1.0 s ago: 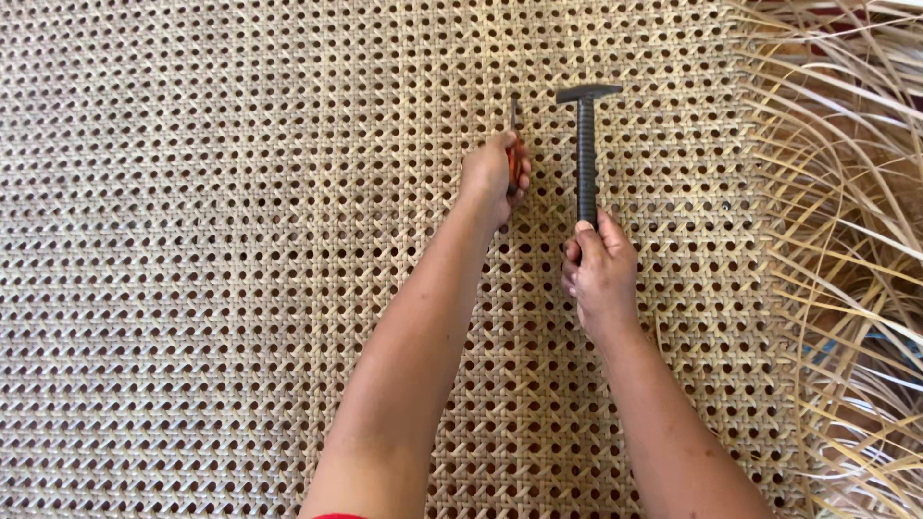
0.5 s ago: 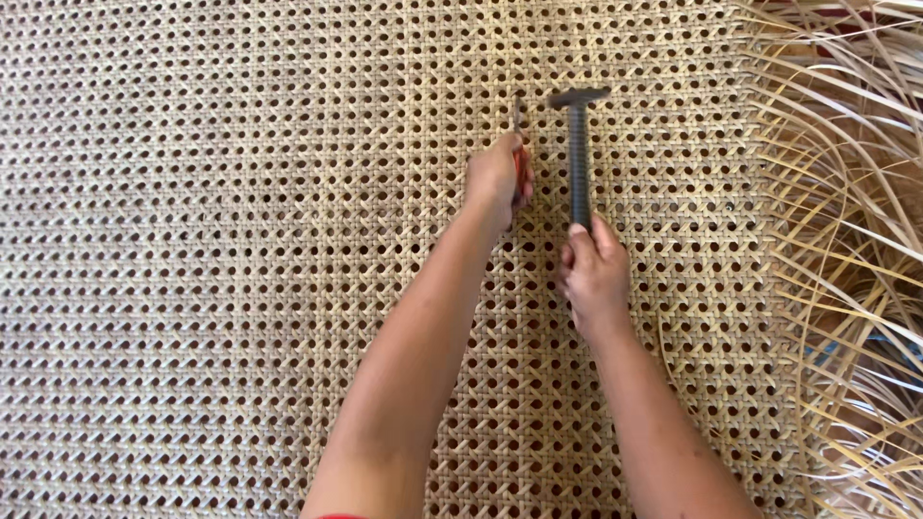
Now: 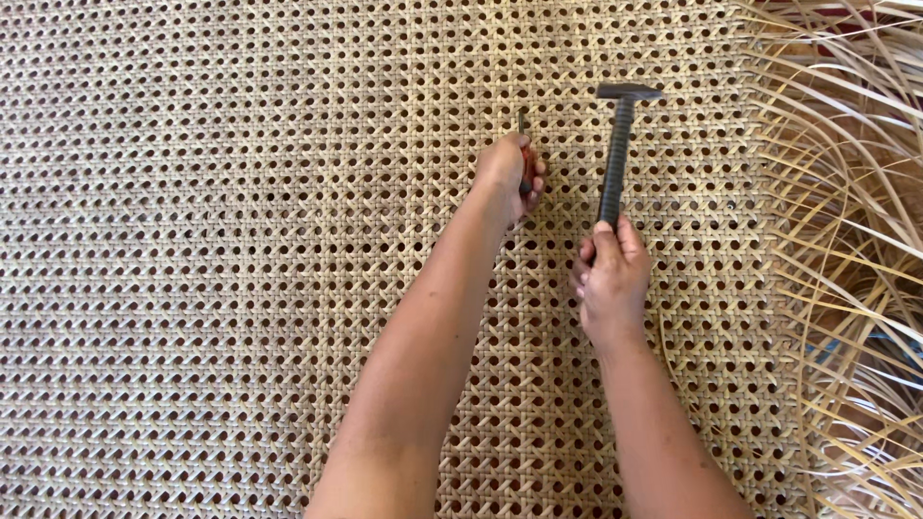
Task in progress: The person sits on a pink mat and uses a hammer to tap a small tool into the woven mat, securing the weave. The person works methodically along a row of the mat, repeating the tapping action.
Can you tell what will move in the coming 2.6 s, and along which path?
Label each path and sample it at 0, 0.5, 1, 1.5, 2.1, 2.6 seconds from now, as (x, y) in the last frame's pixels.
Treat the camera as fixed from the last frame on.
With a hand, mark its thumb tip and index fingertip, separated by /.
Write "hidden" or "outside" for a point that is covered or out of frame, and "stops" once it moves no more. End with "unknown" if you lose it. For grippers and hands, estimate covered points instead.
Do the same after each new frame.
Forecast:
small hammer with black ribbed handle: (616, 156) (561, 169) (611, 180) (593, 201) (580, 205) (618, 210)
small metal tool with red-orange handle: (525, 157) (521, 158) (521, 173) (521, 197) (522, 194) (523, 209)
left hand: (521, 137)/(535, 159) (519, 144)/(531, 158) (512, 159)/(532, 170) (519, 196)/(531, 210) (513, 185)/(533, 193) (513, 198)/(531, 205)
right hand: (596, 230)/(594, 211) (564, 240)/(555, 226) (592, 253)/(588, 230) (586, 275)/(582, 254) (572, 277)/(568, 258) (592, 284)/(589, 261)

